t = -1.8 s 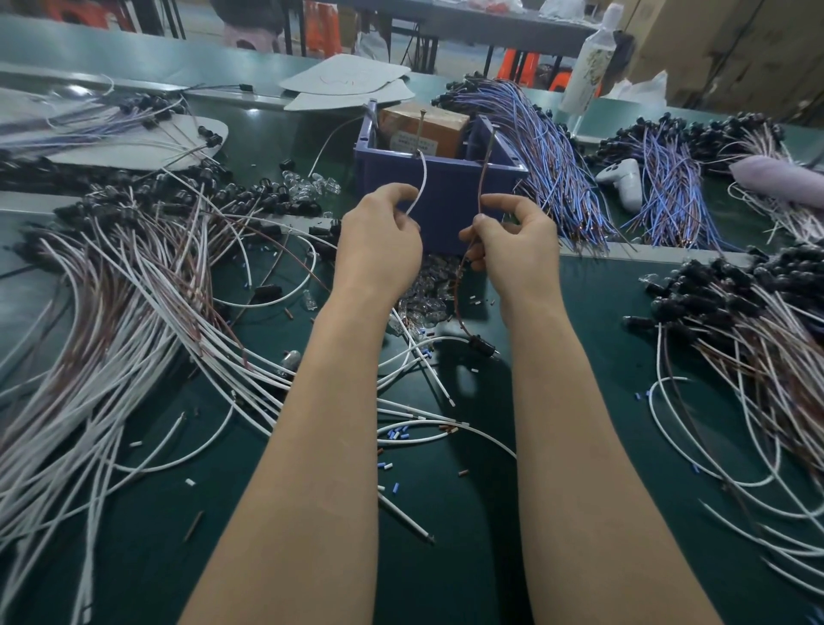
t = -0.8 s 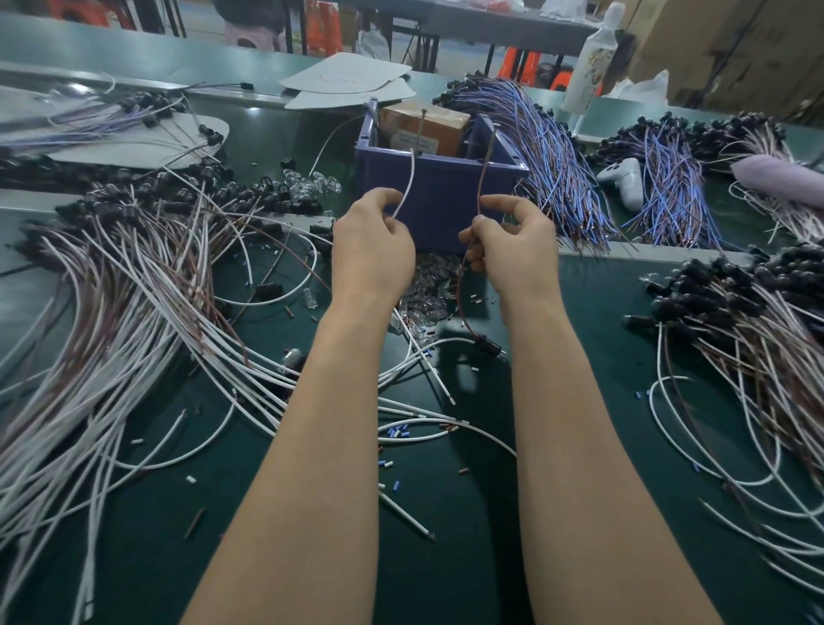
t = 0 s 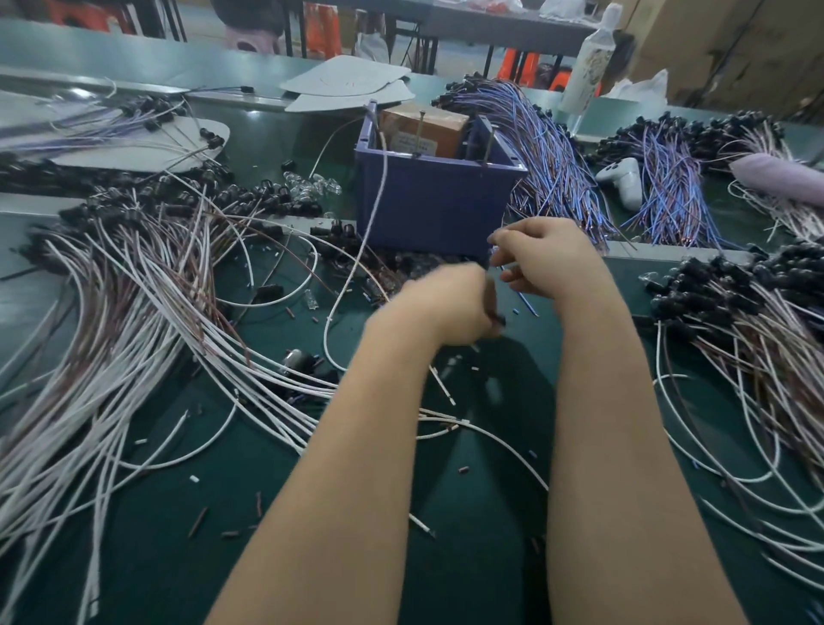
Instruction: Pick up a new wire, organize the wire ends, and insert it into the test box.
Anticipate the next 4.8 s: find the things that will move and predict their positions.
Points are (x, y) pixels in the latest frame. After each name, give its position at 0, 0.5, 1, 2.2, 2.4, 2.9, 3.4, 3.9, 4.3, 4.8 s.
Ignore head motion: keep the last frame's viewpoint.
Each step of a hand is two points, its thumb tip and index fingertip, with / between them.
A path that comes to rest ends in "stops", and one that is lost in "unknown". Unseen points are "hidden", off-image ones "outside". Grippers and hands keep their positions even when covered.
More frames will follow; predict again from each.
white and brown wire with black socket: (373, 290) (446, 230) (405, 205) (431, 208) (439, 213) (453, 202) (459, 198) (462, 204) (459, 200) (431, 207)
left hand: (496, 326)/(483, 316) (447, 241)/(446, 239) (410, 212)/(417, 196) (420, 223)/(439, 203) (429, 217)/(436, 210) (431, 208)/(436, 220) (439, 217)/(442, 224) (444, 227)/(447, 236) (441, 228)/(444, 216) (431, 221)/(438, 200)
right hand: (498, 234)/(487, 241) (451, 218)/(453, 231) (425, 283)/(436, 282) (422, 214)/(421, 216) (440, 202)/(439, 211) (431, 206)/(435, 215) (439, 201)/(445, 207) (444, 205)/(448, 214) (440, 205)/(444, 217) (481, 196)/(474, 183)

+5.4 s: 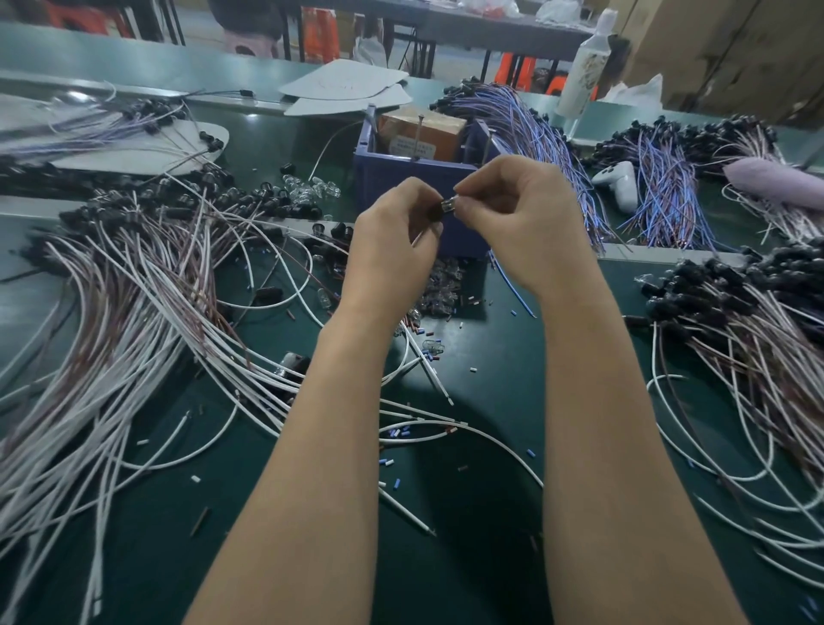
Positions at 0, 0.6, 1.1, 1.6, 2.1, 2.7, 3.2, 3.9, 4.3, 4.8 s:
white and brown wire with black socket: (434, 211) (450, 218) (442, 211) (447, 212) (458, 217) (472, 218) (429, 291) (416, 363) (415, 354) (431, 353)
small clear bulb: (449, 205) (469, 213) (459, 206) hidden hidden hidden hidden hidden hidden hidden
left hand: (433, 227)/(442, 212) (449, 226)/(459, 211) (439, 217)/(447, 201) (445, 216)/(449, 210) (461, 228)/(455, 227) (433, 187)/(455, 237) (420, 155)/(432, 205) (333, 107)/(376, 141) (395, 196)/(416, 217) (401, 205)/(408, 205)
right hand: (458, 203)/(454, 194) (472, 213)/(468, 203) (463, 202)/(458, 198) (460, 204)/(459, 210) (464, 212)/(461, 216) (521, 220)/(503, 221) (426, 210)/(402, 244) (397, 307)/(392, 318) (412, 273)/(407, 298) (452, 242)/(452, 228)

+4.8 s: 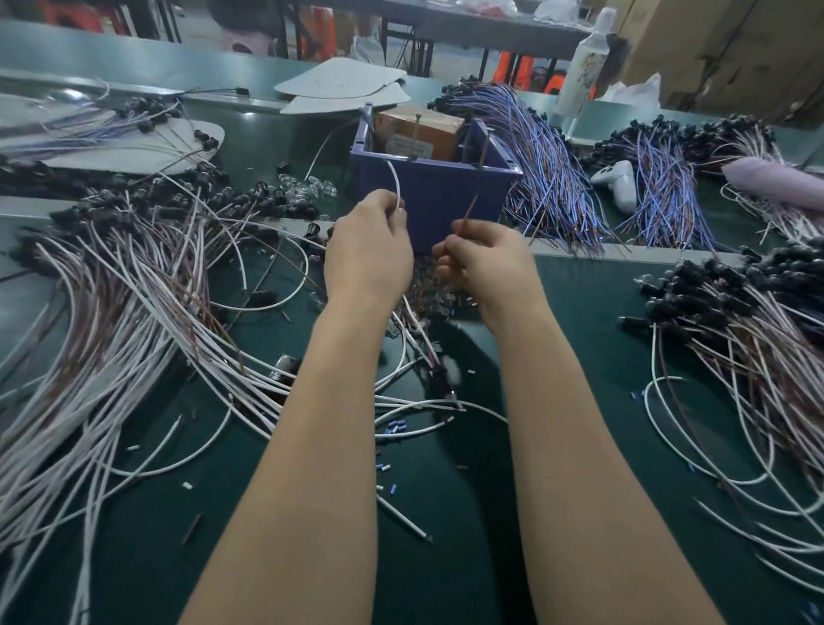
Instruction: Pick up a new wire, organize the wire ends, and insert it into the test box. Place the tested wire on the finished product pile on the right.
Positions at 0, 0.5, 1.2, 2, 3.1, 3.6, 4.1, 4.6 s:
white and brown wire with black socket: (429, 354) (463, 333) (470, 329) (470, 327) (467, 323) (694, 130) outside outside
left hand: (398, 204)/(405, 204) (398, 191)/(407, 186) (392, 193)/(401, 181) (399, 192)/(408, 174) (378, 171)/(337, 110) (675, 111)/(649, 158) outside (795, 320)/(821, 319)
right hand: (450, 242)/(450, 228) (489, 219)/(492, 206) (488, 223)/(509, 209) (491, 222)/(483, 190) (460, 354)/(481, 345) unknown

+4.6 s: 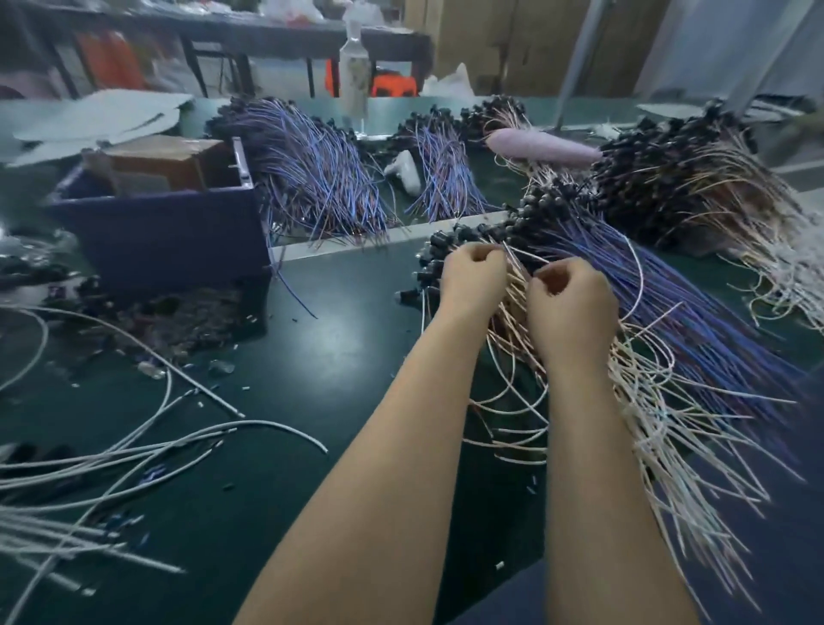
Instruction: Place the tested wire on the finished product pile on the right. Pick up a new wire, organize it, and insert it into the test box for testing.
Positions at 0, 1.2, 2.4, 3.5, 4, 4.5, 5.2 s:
white and brown wire with black socket: hidden hidden hidden (228, 199) (218, 235) (241, 192) (273, 221)
left hand: (495, 261)/(509, 256) outside outside (176, 216)/(196, 240) (176, 248)/(187, 270) (153, 250)/(174, 267) (148, 249)/(170, 269)
right hand: (540, 276)/(538, 271) outside outside (272, 150)/(223, 176) (197, 236)/(193, 262) (215, 225)/(210, 250) (276, 210)/(258, 217)

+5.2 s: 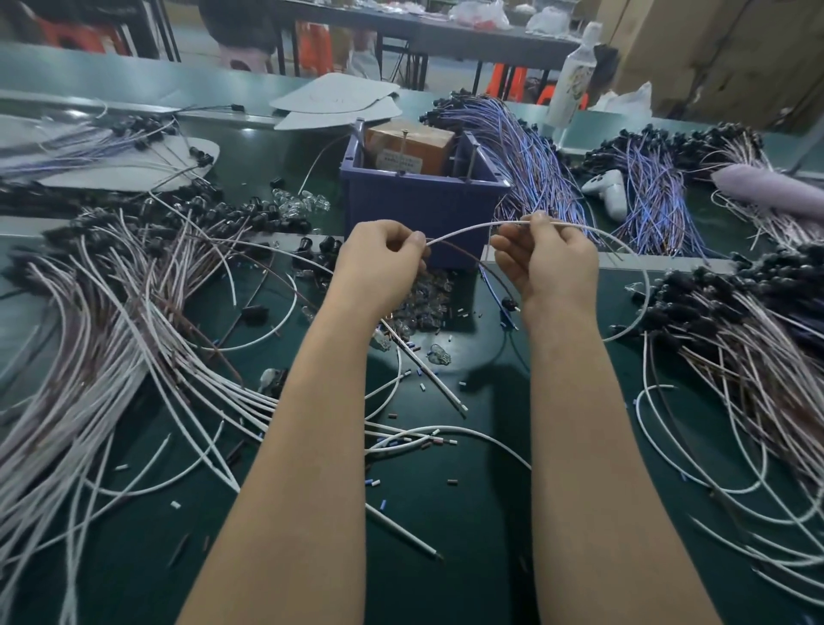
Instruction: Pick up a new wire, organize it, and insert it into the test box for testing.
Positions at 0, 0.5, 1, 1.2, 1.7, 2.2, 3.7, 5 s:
white and brown wire with black socket: (541, 227) (544, 222) (485, 291) (485, 292) (469, 308) (456, 324) (449, 352) (436, 342)
left hand: (417, 228)/(434, 252) (412, 238)/(428, 260) (424, 232)/(434, 254) (412, 233)/(414, 259) (409, 221)/(412, 212) (389, 189)/(408, 193) (386, 206)/(392, 212) (366, 170)/(308, 94)
right hand: (536, 215)/(522, 219) (493, 209)/(486, 250) (444, 240)/(432, 265) (456, 239)/(442, 266) (470, 210)/(460, 219) (428, 253)/(420, 267) (484, 223)/(479, 218) (434, 334)/(438, 323)

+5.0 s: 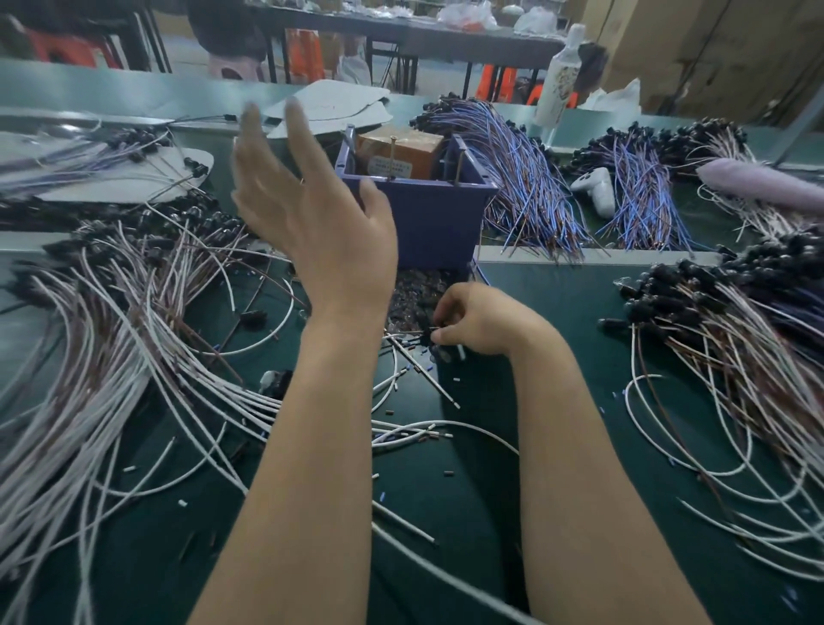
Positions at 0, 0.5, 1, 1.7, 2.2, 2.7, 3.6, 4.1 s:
white and brown wire with black socket: (430, 340) (650, 168) outside (792, 339) hidden hidden hidden hidden
left hand: (356, 178)/(299, 107) (650, 114)/(649, 149) outside (656, 253)/(671, 247) (159, 251)/(169, 247) (56, 266)/(67, 261) (71, 263)/(75, 262) (169, 182)/(201, 187)

